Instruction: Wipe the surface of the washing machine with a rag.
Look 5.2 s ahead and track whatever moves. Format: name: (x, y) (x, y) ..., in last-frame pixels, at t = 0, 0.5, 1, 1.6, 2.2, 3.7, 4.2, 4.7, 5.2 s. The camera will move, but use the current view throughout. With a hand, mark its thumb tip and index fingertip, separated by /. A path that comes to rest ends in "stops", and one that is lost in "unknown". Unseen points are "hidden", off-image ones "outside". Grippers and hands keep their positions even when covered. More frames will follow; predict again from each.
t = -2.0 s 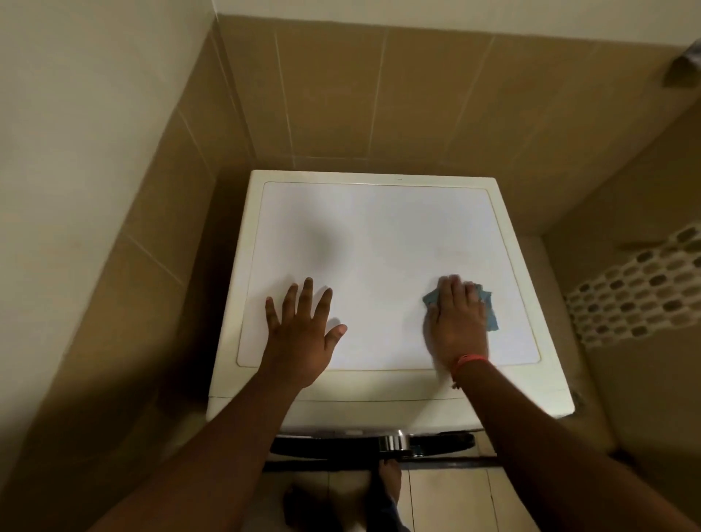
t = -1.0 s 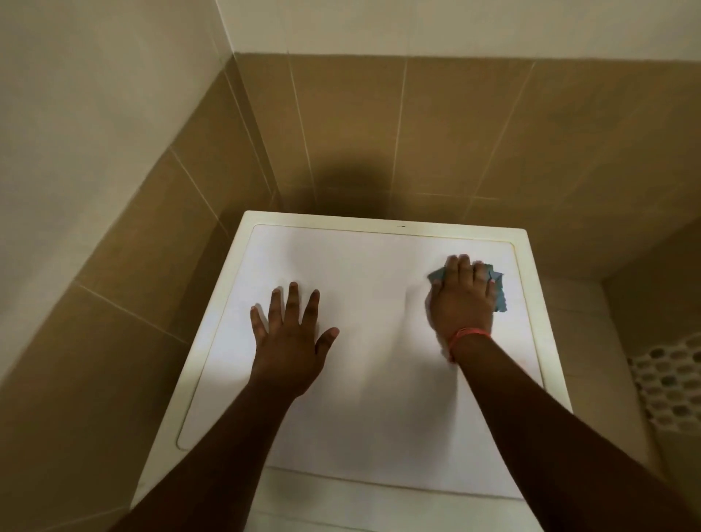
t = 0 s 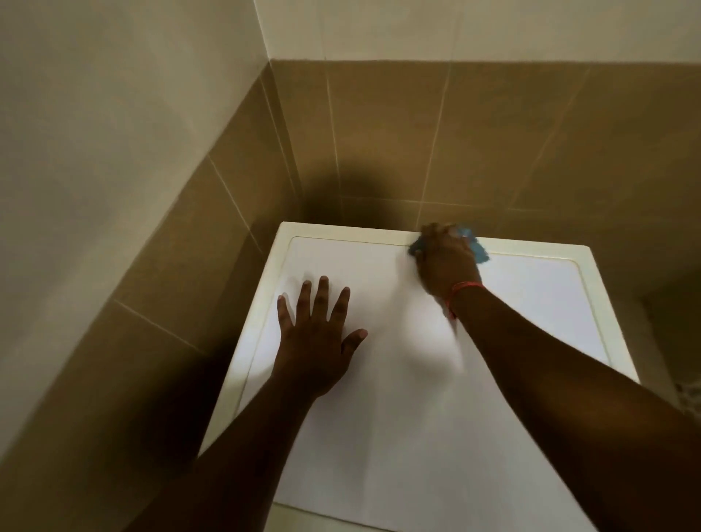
blue rag: (450, 245) (379, 236) (292, 226) (334, 269) (452, 302) (357, 354) (275, 312) (396, 313) (429, 373)
left hand: (365, 326)/(344, 293) (301, 338)/(288, 294) (255, 350)/(248, 308) (263, 352)/(253, 318) (346, 364)/(322, 329) (260, 442)/(238, 385) (230, 429)/(225, 387) (217, 434)/(213, 394) (267, 451)/(249, 410)
right hand: (421, 251)/(427, 230) (349, 234)/(359, 224) (257, 241)/(262, 225) (318, 281)/(318, 259) (432, 317)/(427, 290) (330, 373)/(332, 336) (241, 333)/(245, 304) (370, 320)/(383, 300) (397, 396)/(392, 358)

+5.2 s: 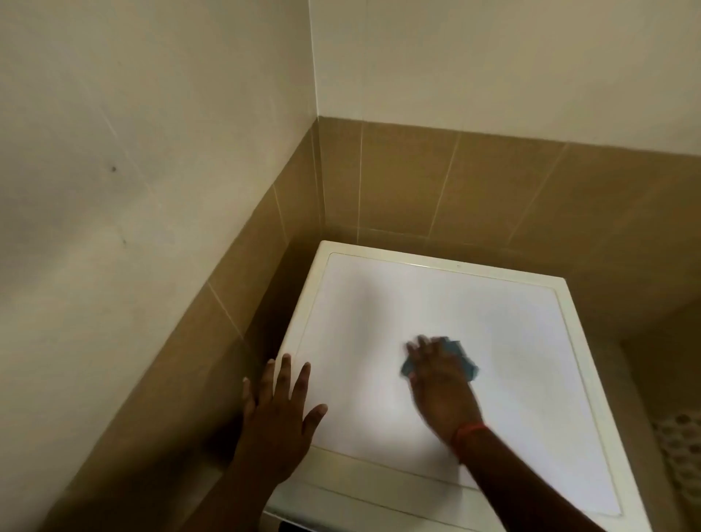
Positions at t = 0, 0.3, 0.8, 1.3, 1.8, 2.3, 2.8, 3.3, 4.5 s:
blue rag: (441, 360) (419, 343) (318, 306) (297, 357) (303, 474) (313, 474) (358, 466) (531, 528) (420, 383)
left hand: (321, 402)/(302, 377) (314, 411)/(290, 386) (262, 442)/(234, 405) (246, 442)/(224, 396) (285, 413)/(285, 362) (311, 437)/(312, 376) (349, 461)/(335, 391) (408, 470)/(374, 411) (290, 420)/(292, 377)
right hand: (416, 376)/(412, 348) (389, 349)/(392, 329) (300, 323)/(292, 304) (266, 382)/(262, 357) (276, 518)/(269, 467) (275, 506)/(276, 461) (311, 517)/(303, 468) outside/(489, 507) (395, 396)/(404, 370)

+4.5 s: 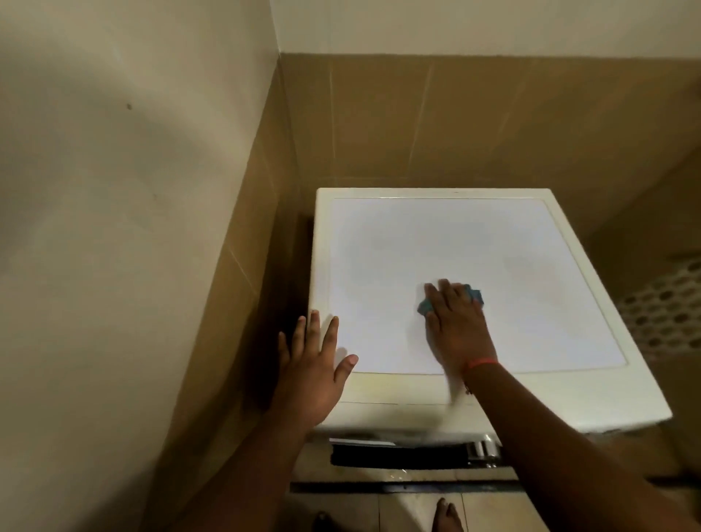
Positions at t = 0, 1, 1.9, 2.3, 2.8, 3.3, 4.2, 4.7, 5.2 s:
blue rag: (452, 299) (584, 394) (426, 401) (304, 401) (337, 424) (320, 445) (340, 452) (317, 428) (305, 436)
left hand: (352, 351)/(335, 318) (508, 389)/(460, 342) (375, 518)/(328, 467) outside/(290, 508) outside outside outside outside outside
right hand: (433, 315)/(433, 293) (573, 420)/(553, 383) (431, 437)/(400, 414) (317, 452)/(283, 437) (360, 435)/(323, 435) (340, 464)/(330, 444) (377, 473)/(342, 465) (364, 467)/(330, 453) (354, 463)/(314, 462)

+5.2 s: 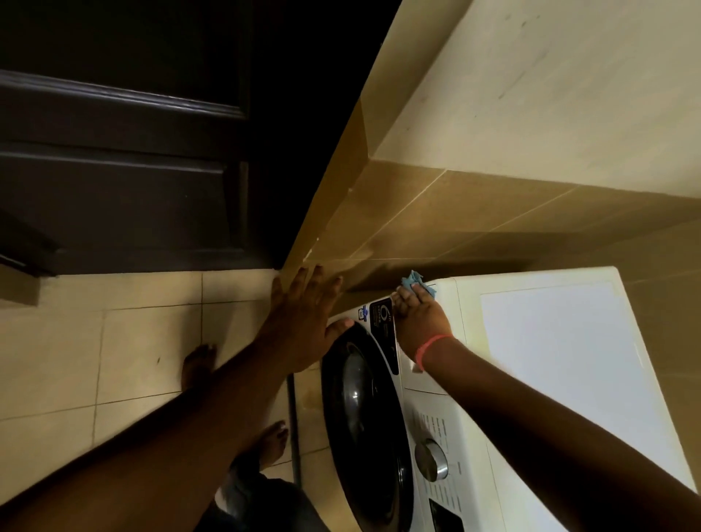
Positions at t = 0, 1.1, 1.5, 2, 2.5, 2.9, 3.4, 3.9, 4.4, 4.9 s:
blue rag: (416, 286) (434, 322) (400, 299) (435, 334) (435, 355) (408, 358) (446, 336) (441, 335) (469, 388) (478, 442)
left hand: (349, 318)/(340, 273) (336, 320)/(324, 279) (346, 329)/(334, 286) (369, 336)/(352, 292) (350, 335)/(340, 289) (359, 327)/(355, 283) (401, 321)/(406, 284) (439, 335)/(447, 299) (486, 358)/(486, 314) (501, 375)/(523, 348)
right hand: (401, 333)/(392, 298) (415, 361)/(408, 325) (383, 334)/(379, 305) (433, 376)/(426, 354) (421, 399)/(419, 373) (396, 398)/(386, 382) (426, 371)/(423, 332) (412, 360)/(415, 342) (435, 411)/(439, 377) (456, 450)/(500, 423)

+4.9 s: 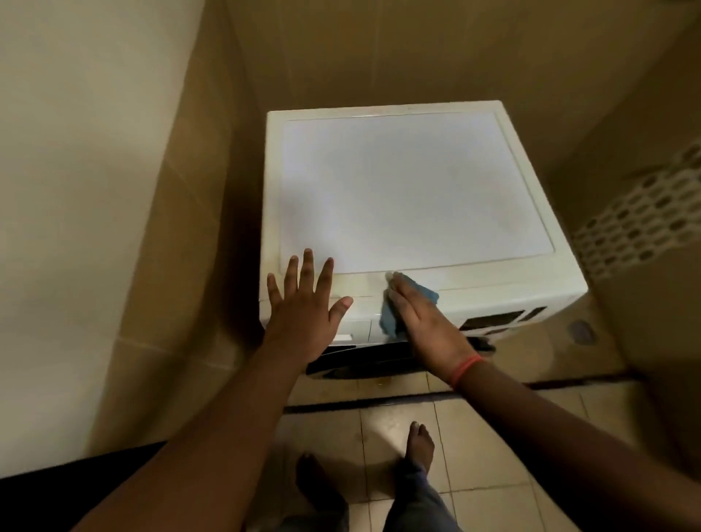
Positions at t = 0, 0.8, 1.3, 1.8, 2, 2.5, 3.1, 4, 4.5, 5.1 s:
blue rag: (407, 306) (387, 331) (390, 334) (394, 339) (399, 315) (444, 299) (440, 298) (462, 332) (498, 301) (508, 326)
left hand: (348, 297)/(329, 256) (378, 302)/(370, 259) (382, 305)/(373, 261) (382, 306)/(375, 263) (382, 310)/(375, 267) (406, 311)/(395, 266) (425, 289)/(403, 247) (428, 320)/(420, 275) (439, 308)/(430, 264) (500, 286)/(485, 249)
right hand: (413, 324)/(393, 285) (383, 337)/(400, 328) (385, 339)/(404, 333) (384, 341)/(385, 339) (386, 322)/(400, 325) (448, 304)/(470, 315) (428, 291)/(466, 313) (451, 334)/(461, 329) (501, 306)/(508, 313) (502, 332)/(510, 329)

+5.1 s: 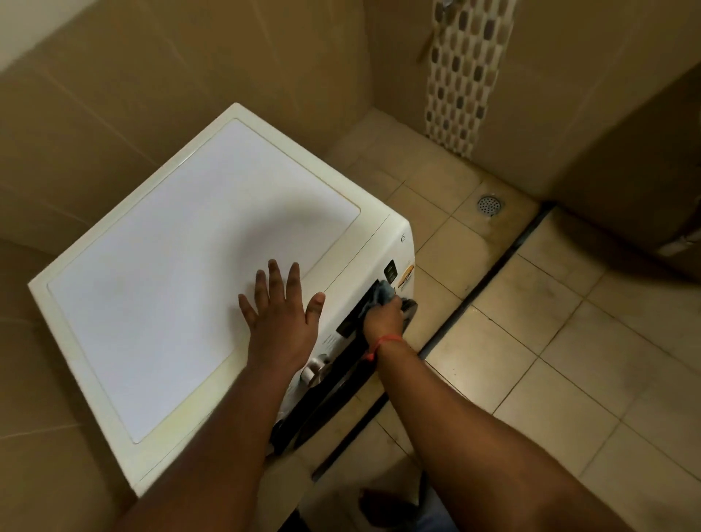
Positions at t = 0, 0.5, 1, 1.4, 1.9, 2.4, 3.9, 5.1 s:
blue rag: (380, 296) (336, 361) (317, 395) (338, 332) (360, 311) (379, 258) (308, 340) outside
left hand: (319, 294)/(292, 263) (333, 259)/(304, 235) (311, 327)/(289, 280) (275, 348)/(256, 301) (317, 314)/(291, 270) (335, 253)/(302, 228) (257, 332)/(230, 296) outside
right hand: (376, 308)/(386, 294) (334, 364)/(323, 357) (306, 406)/(296, 387) (345, 343)/(346, 331) (369, 307)/(373, 301) (388, 255)/(396, 257) (320, 327)/(318, 322) outside

